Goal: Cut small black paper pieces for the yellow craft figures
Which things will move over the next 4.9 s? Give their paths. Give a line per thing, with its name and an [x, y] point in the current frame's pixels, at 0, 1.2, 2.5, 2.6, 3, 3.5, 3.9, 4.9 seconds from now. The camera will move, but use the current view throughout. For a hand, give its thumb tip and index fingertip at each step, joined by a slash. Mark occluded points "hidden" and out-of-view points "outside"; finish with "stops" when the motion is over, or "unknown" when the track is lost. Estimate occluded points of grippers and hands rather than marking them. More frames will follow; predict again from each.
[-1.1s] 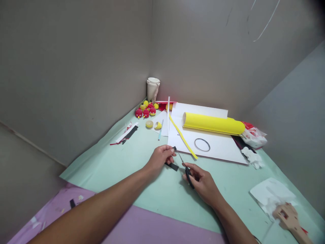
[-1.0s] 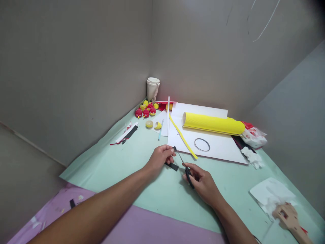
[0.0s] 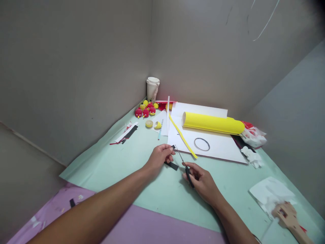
black-handled scissors: [186, 169] [186, 169] [192, 161] [191, 161] [191, 171] [191, 178] stops
small black paper piece: [173, 147] [174, 147] [180, 156] [180, 156] [181, 156] [185, 165] stops
left hand: [174, 148]/[173, 152] [174, 149]/[174, 152] [181, 158]/[178, 158] [181, 158]/[178, 157] [181, 159]/[179, 158] [184, 166]/[184, 167] stops
right hand: [184, 174]/[182, 166] [184, 175]/[182, 166] [193, 167]/[193, 154] [193, 168]/[192, 154] [194, 175]/[191, 164] [191, 166]/[186, 165] [189, 166]/[187, 168] [189, 165]/[188, 170]

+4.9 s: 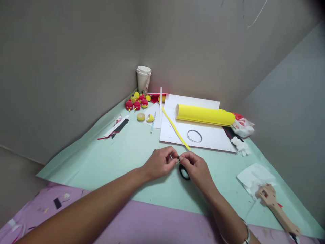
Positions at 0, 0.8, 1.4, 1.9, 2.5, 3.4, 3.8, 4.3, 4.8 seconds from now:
black-handled scissors: [183, 170] [183, 170] [181, 160] stops
small black paper piece: [178, 159] [178, 157] [164, 138] [167, 142] [163, 151] hidden hidden hidden hidden
short white paper strip: [117, 126] [117, 126] [117, 126] [117, 126] [117, 126] [120, 120] [118, 121] [120, 122] [131, 138]
notched black paper strip: [120, 127] [120, 127] [120, 127] [120, 127] [120, 127] [122, 124] [121, 124] [127, 131] [134, 138]
thin red paper strip: [104, 138] [104, 138] [104, 138] [104, 138] [104, 138] [96, 140] [103, 144] [110, 148] [118, 153]
left hand: [176, 161]/[176, 161] [177, 160]/[176, 161] [165, 141]/[162, 142] [167, 144]/[166, 146] [160, 153]/[161, 155] [119, 130]/[118, 125] [112, 130]/[117, 127] [116, 133]/[122, 128] [113, 127]/[117, 127]
right hand: [181, 157]/[180, 162] [180, 157]/[180, 161] [177, 161]/[174, 157] [173, 165]/[169, 161] [173, 165]/[169, 163] stops

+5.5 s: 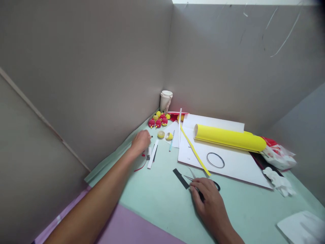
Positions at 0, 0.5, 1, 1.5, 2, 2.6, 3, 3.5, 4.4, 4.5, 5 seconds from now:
black-handled scissors: [200, 183] [200, 183] [200, 183] [200, 183] [203, 186] [206, 187] [192, 190] [193, 190] [193, 190] [193, 190] [209, 183]
narrow black paper scrap: [151, 137] [197, 185] [196, 185] [195, 180] [190, 170] [185, 157] [183, 156] [186, 160] stops
left hand: [151, 137]/[151, 138] [196, 186]/[197, 186] [194, 185]/[193, 188] [191, 180]/[190, 182] [188, 170]/[185, 172] [182, 160]/[181, 162] [181, 159]/[179, 161] [184, 162]/[183, 164] stops
right hand: [194, 188]/[191, 186] [202, 187]/[199, 191] [202, 187]/[199, 191] [207, 184]/[204, 185] [206, 196]/[203, 183] [208, 195]/[204, 180] [192, 195]/[187, 180] [191, 193]/[187, 179] [191, 192]/[188, 179] [191, 193]/[188, 179] [207, 187]/[201, 175]

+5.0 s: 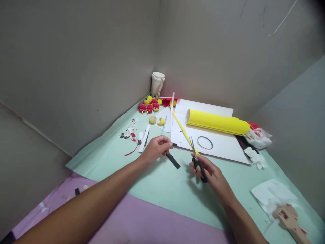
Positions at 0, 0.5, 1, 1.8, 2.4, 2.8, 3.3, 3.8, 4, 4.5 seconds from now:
black-handled scissors: [197, 161] [191, 169] [195, 171] [191, 176] [191, 176] [191, 177] [191, 177] [191, 175] stops
narrow black paper scrap: [175, 145] [176, 148] [173, 152] [175, 161] stops
left hand: [173, 144]/[171, 147] [174, 147]/[173, 147] [171, 149]/[172, 149] [172, 158]/[176, 161] [173, 159]/[176, 163] [173, 159]/[176, 162] [173, 158]/[176, 161] [175, 157]/[177, 159] stops
right hand: [195, 166]/[190, 157] [194, 175]/[186, 165] [200, 179]/[192, 166] [197, 184]/[188, 171] [196, 184]/[187, 170] [196, 183]/[187, 170] [196, 183]/[187, 169] [197, 182]/[188, 168] stops

